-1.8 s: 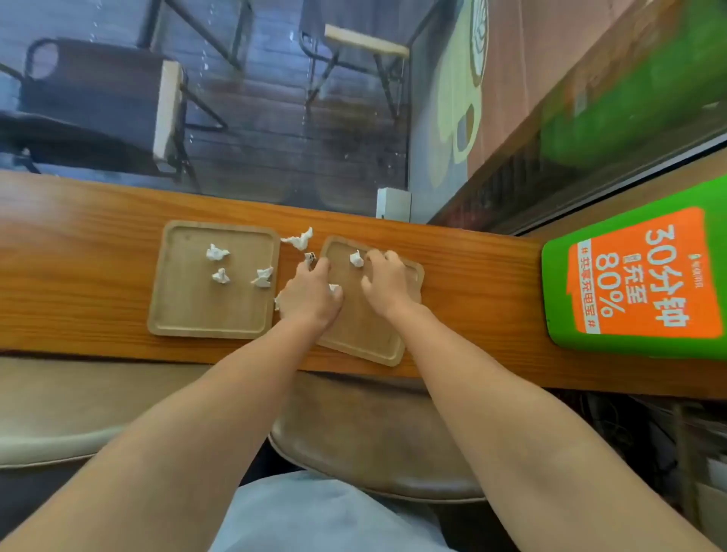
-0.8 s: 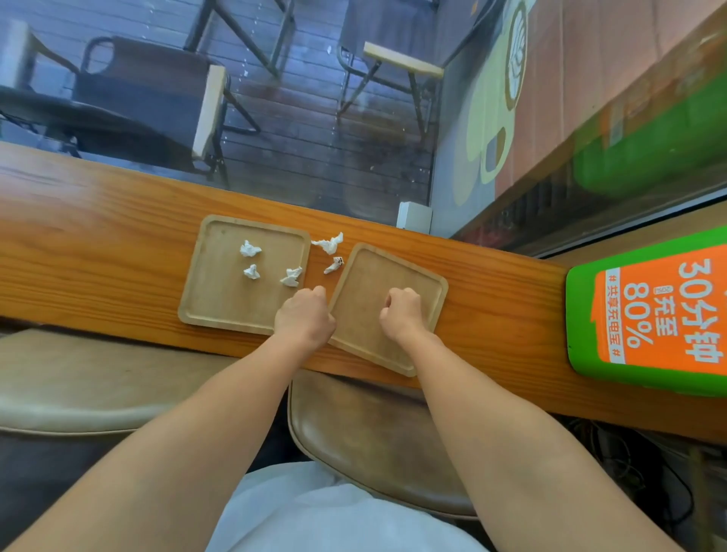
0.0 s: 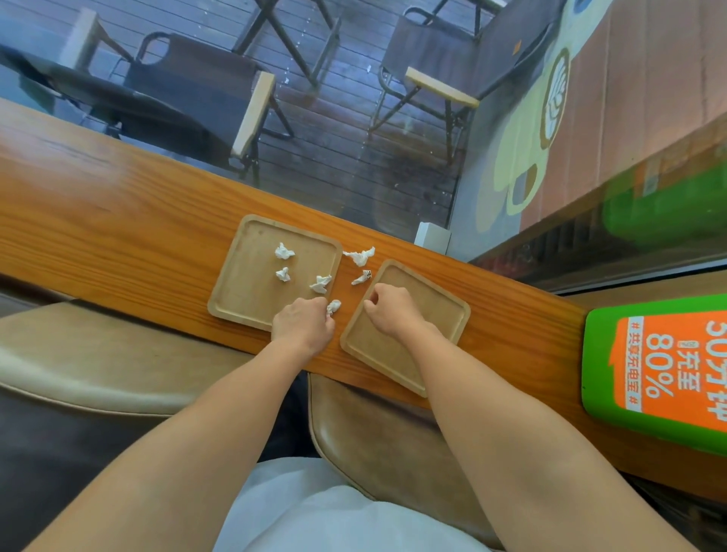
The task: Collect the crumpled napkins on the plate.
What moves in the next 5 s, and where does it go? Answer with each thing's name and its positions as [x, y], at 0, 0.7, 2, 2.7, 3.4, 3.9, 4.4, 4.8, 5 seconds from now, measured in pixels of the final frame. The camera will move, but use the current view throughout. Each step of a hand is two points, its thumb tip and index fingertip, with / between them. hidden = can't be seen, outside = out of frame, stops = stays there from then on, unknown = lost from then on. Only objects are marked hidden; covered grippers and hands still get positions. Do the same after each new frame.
crumpled white napkin: [361, 278] [361, 278] [361, 278] [361, 278] [362, 284] [350, 292] [359, 287] hidden hidden
left hand: [330, 309]/[322, 314] [324, 283]/[313, 278] [317, 307]/[315, 309] [334, 313]/[329, 314] [339, 304]/[332, 295] [340, 303]/[332, 299] [337, 310]/[326, 309] [322, 319]/[328, 330] [324, 307]/[311, 329]
right hand: [367, 298]/[368, 305] [368, 264]/[370, 254] [375, 281]/[370, 284] [363, 292]/[366, 300] [363, 286]/[366, 278] [345, 292]/[357, 282] [357, 286]/[363, 298] [371, 309]/[365, 311] [357, 301]/[363, 311]

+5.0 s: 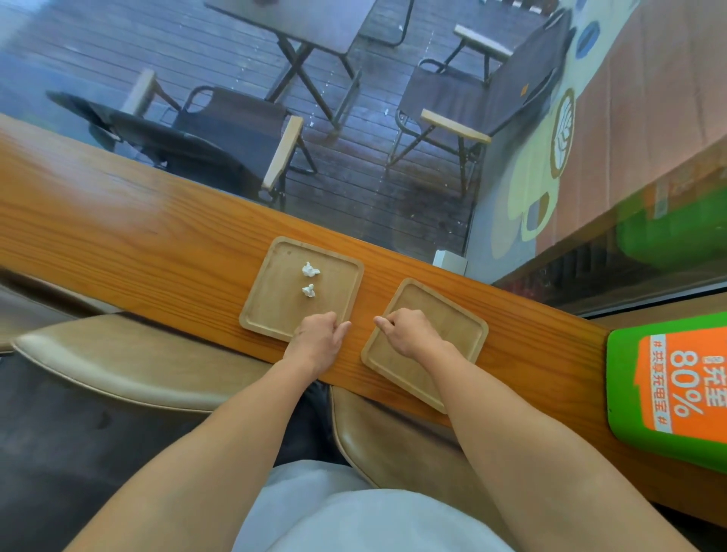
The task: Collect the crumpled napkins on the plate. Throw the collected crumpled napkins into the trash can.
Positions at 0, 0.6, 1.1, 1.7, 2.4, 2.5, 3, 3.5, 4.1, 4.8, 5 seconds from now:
left hand: [347, 319]/[334, 339] [319, 298]/[306, 300] [307, 273]/[302, 262] [312, 280]/[317, 268] [306, 293]/[299, 292] [306, 298]/[301, 296] [405, 401]/[386, 405] outside outside outside outside
right hand: [377, 315]/[383, 326] [343, 296]/[348, 307] [313, 290]/[322, 296] [310, 289]/[312, 293] [324, 319]/[318, 316] [332, 321]/[326, 320] [412, 431]/[397, 445] outside outside outside outside

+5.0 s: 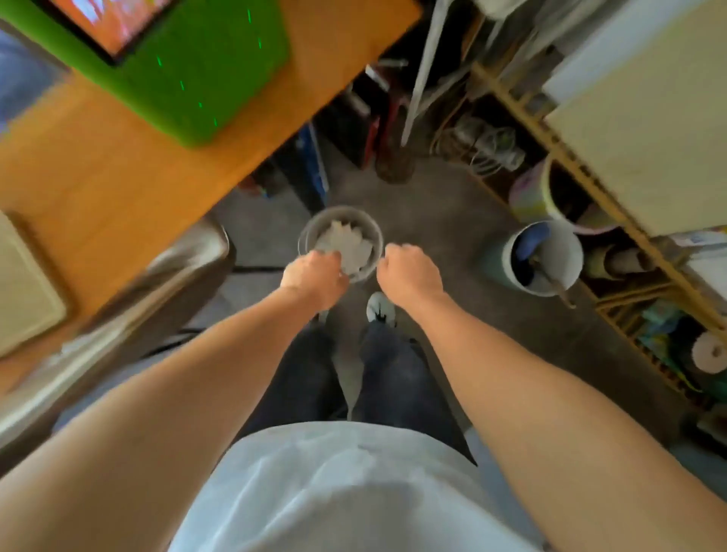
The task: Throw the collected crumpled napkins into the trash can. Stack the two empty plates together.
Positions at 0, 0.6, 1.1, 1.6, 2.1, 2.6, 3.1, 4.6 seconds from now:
left hand: [342, 270]/[335, 265] [340, 250]/[338, 250] [342, 260]/[336, 246] [325, 263]/[322, 254] [280, 304]/[264, 304] outside outside outside
right hand: [387, 254]/[389, 262] [352, 242]/[355, 239] [348, 258]/[353, 243] [374, 244]/[372, 239] [318, 290]/[320, 290] outside outside [12, 296]/[25, 276]

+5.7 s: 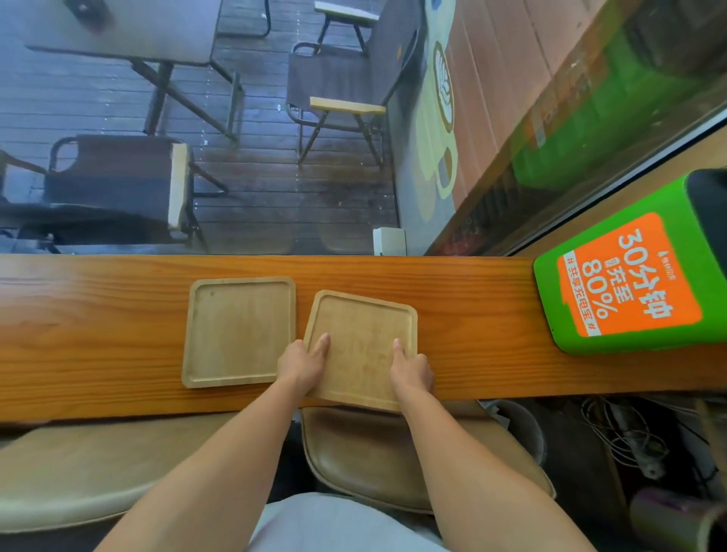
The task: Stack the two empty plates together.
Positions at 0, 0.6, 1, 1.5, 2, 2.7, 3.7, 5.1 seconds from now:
square wooden plate: [361, 349] [257, 339] [243, 326] [251, 328] [242, 325] [242, 327] [243, 326] [263, 296]
square wooden plate: [240, 331] [240, 331] [240, 331] [240, 331] [240, 331] [259, 384] [261, 381] [275, 359]
left hand: [326, 334]/[314, 350] [212, 328]/[204, 348] [199, 321]/[196, 343] [210, 329]/[199, 347] [199, 326]/[188, 338] [192, 331]/[193, 345] [187, 327]/[188, 343] [201, 288]/[217, 296]
right hand: [399, 341]/[405, 362] [295, 319]/[312, 338] [278, 307]/[291, 324] [283, 319]/[312, 322] [282, 321]/[302, 321] [289, 328]/[297, 332] [281, 319]/[280, 326] [318, 304]/[304, 301]

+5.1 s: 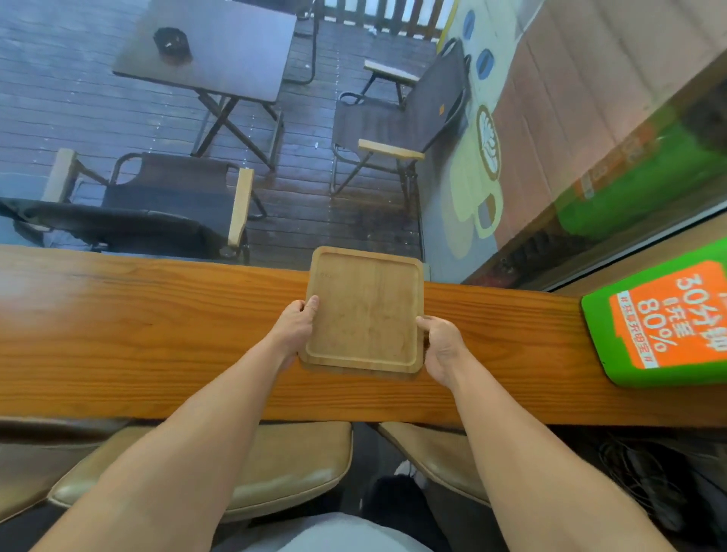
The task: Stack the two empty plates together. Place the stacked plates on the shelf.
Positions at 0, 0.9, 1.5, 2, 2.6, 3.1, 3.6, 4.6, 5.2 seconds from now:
square wooden plate: [365, 308] outside outside outside outside outside outside outside outside
square wooden plate: [361, 371] outside outside outside outside outside outside outside outside
left hand: [315, 296]/[319, 306] [676, 505]/[656, 446] outside outside outside outside outside outside outside
right hand: [418, 320]/[402, 317] outside outside outside outside outside outside outside outside

